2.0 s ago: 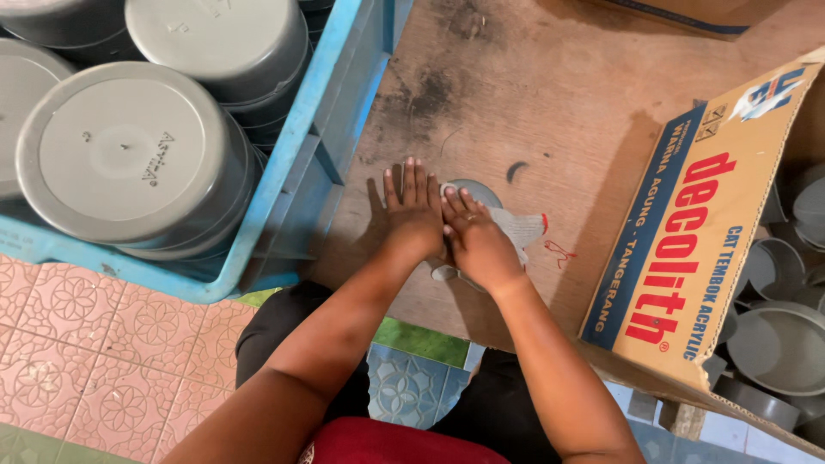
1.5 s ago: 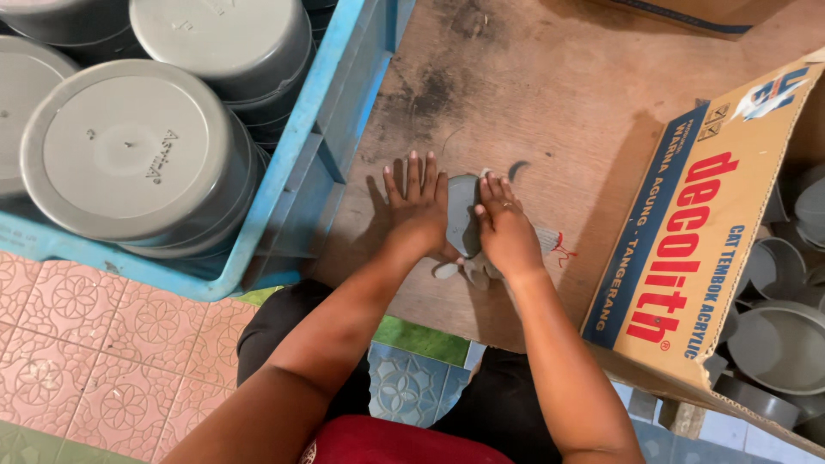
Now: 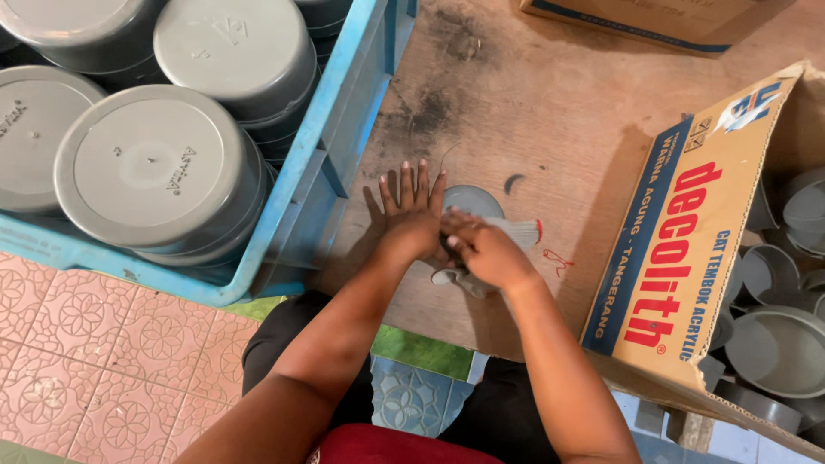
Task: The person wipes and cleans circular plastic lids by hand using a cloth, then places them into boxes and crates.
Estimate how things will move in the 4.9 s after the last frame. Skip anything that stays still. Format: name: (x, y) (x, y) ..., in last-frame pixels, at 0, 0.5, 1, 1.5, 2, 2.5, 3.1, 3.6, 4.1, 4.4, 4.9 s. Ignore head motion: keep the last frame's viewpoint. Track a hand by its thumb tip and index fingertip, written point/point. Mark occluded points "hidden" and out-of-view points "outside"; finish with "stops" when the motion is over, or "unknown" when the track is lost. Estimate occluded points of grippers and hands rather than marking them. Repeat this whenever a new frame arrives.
white knit glove with red trim: (508, 240) (521, 245) (522, 246) (520, 249) (524, 266) (528, 271) (522, 250) (529, 261) (523, 254) (532, 267) (530, 264)
left hand: (448, 259)/(440, 173) (449, 264)/(438, 182) (448, 264)/(444, 176) (447, 262)/(450, 184) (454, 266)/(456, 185) (453, 268)/(452, 188) (448, 260)/(439, 172) (453, 266)/(440, 175) (446, 254)/(441, 177) stops
right hand: (443, 237)/(435, 225) (469, 222)/(467, 192) (461, 228)/(460, 199) (454, 237)/(458, 210) (464, 264)/(461, 249) (471, 236)/(474, 209) (451, 223)/(446, 200) (471, 227)/(474, 200) (442, 247)/(434, 225) (470, 250)/(474, 219) (472, 237)/(475, 206)

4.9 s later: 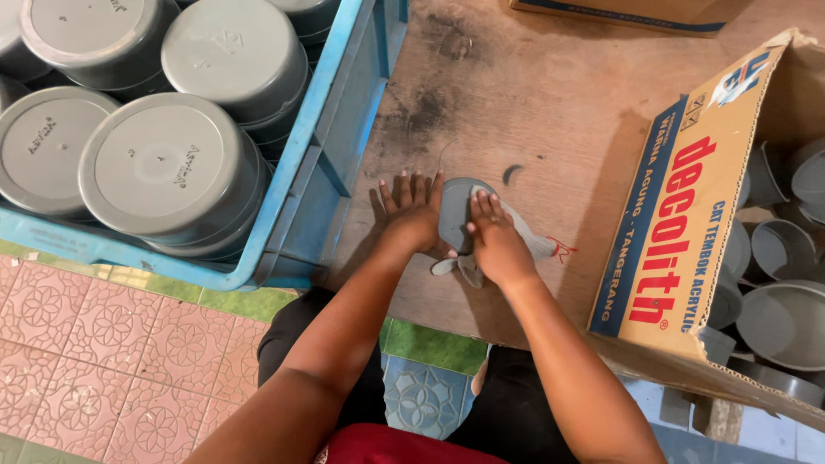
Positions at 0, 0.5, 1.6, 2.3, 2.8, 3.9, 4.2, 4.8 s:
white knit glove with red trim: (518, 240) (503, 228) (495, 267) (495, 267) (495, 267) (495, 267) (495, 267) (471, 259)
left hand: (452, 257)/(439, 174) (442, 247)/(438, 170) (453, 261)/(441, 176) (438, 244)/(432, 162) (436, 237)/(440, 164) (453, 232)/(442, 173) (448, 255)/(436, 191) (449, 250)/(426, 180)
right hand: (470, 226)/(472, 196) (445, 220)/(441, 196) (461, 272)/(498, 175) (449, 255)/(490, 163) (491, 186)/(503, 165) (458, 237)/(476, 188) (452, 255)/(468, 208) (488, 193)/(492, 154)

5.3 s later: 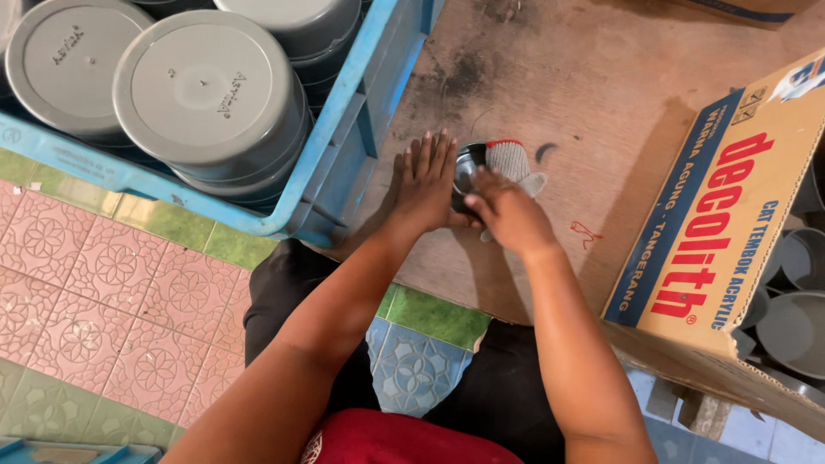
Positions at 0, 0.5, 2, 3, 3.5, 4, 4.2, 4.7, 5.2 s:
left hand: (469, 224)/(453, 141) (447, 200)/(453, 141) (473, 225)/(453, 141) (456, 213)/(455, 142) (466, 223)/(456, 142) (461, 214)/(455, 138) (468, 229)/(456, 140) (476, 233)/(457, 141) (453, 196)/(454, 140)
right hand: (464, 199)/(466, 177) (439, 213)/(450, 199) (463, 204)/(469, 194) (437, 200)/(459, 183) (436, 183)/(456, 175) (438, 202)/(454, 192) (432, 188)/(457, 176) (432, 201)/(455, 178) (441, 197)/(457, 194)

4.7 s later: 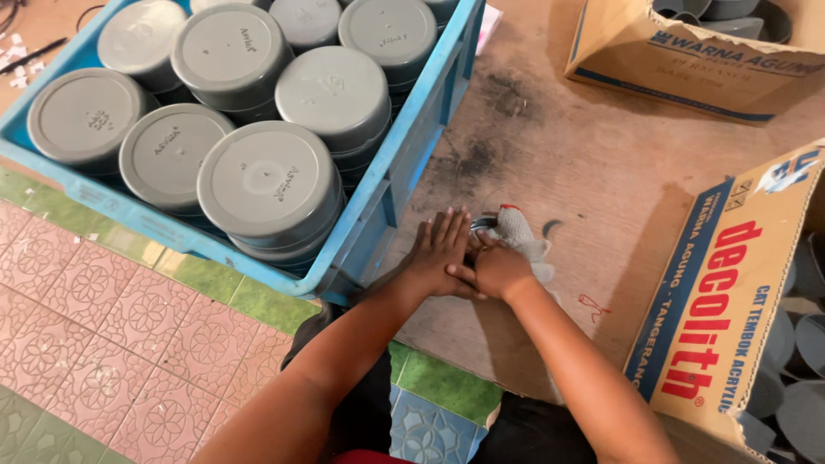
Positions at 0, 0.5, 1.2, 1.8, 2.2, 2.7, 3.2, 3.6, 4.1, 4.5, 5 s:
white knit glove with red trim: (521, 240) (515, 248) (518, 248) (513, 248) (530, 252) (518, 252) (531, 264) (518, 264) (529, 269) (532, 263) (523, 261)
left hand: (483, 300)/(467, 216) (463, 264)/(464, 215) (471, 277)/(467, 214) (472, 273)/(466, 214) (484, 293)/(466, 214) (472, 284)/(465, 215) (466, 273)/(463, 214) (474, 282)/(466, 214) (462, 278)/(466, 215) (477, 295)/(466, 216) (469, 273)/(470, 214)
right hand: (443, 268)/(465, 247) (450, 265)/(467, 263) (446, 257)/(463, 241) (443, 260)/(465, 249) (476, 275)/(490, 236) (446, 267)/(462, 255) (448, 269)/(484, 281) (453, 256)/(469, 253) (446, 279)/(497, 280) (465, 277)/(492, 232) (450, 270)/(465, 260)

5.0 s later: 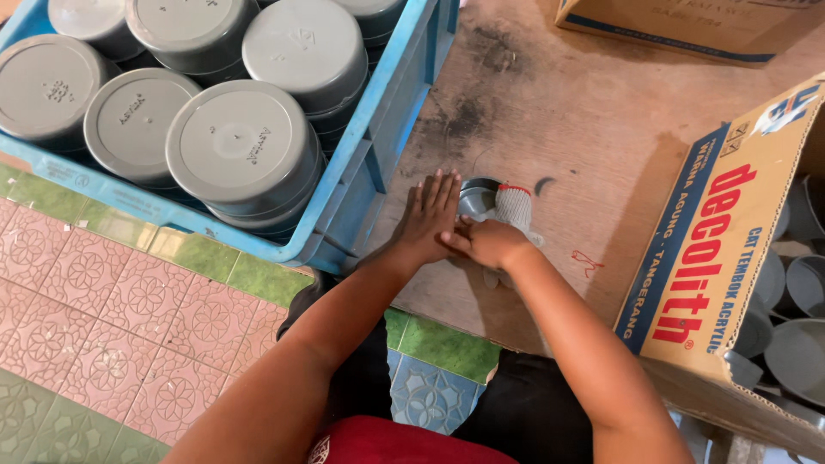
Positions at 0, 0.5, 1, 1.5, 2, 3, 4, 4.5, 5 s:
white knit glove with red trim: (513, 219) (524, 222) (521, 226) (515, 234) (519, 241) (556, 222) stops
left hand: (460, 235)/(458, 176) (468, 254)/(454, 177) (479, 256)/(456, 179) (485, 257)/(457, 180) (485, 259)/(454, 180) (477, 260)/(463, 176) (493, 247)/(479, 174) (486, 204)/(460, 165) (467, 237)/(449, 187)
right hand: (440, 233)/(455, 224) (463, 240)/(492, 222) (477, 249)/(494, 208) (482, 229)/(506, 187) (533, 209)/(532, 197) (475, 259)/(495, 183) (526, 194)/(573, 173) (488, 215)/(501, 186) (464, 252)/(469, 213)

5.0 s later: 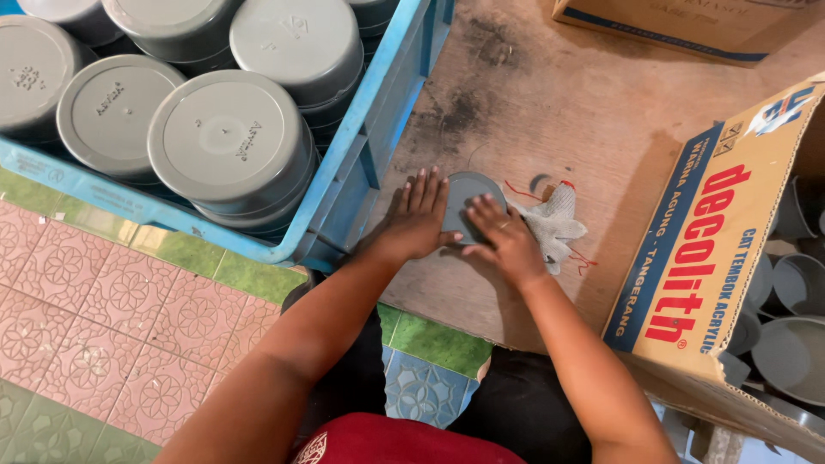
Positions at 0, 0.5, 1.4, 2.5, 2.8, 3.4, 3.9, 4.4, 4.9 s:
white knit glove with red trim: (550, 224) (560, 226) (529, 222) (536, 220) (525, 211) (520, 220) (530, 209) (513, 199) (502, 187)
left hand: (464, 234)/(446, 183) (476, 246)/(458, 181) (475, 243)/(454, 179) (474, 249)/(457, 179) (471, 250)/(458, 177) (471, 250)/(460, 173) (474, 249)/(455, 170) (469, 250)/(456, 168) (468, 248)/(441, 163)
right hand: (461, 249)/(466, 210) (507, 235)/(504, 200) (468, 235)/(465, 208) (476, 257)/(488, 214) (461, 241)/(461, 207) (468, 274)/(463, 239) (473, 225)/(475, 194) (447, 224)/(452, 198) (449, 221)/(446, 195)

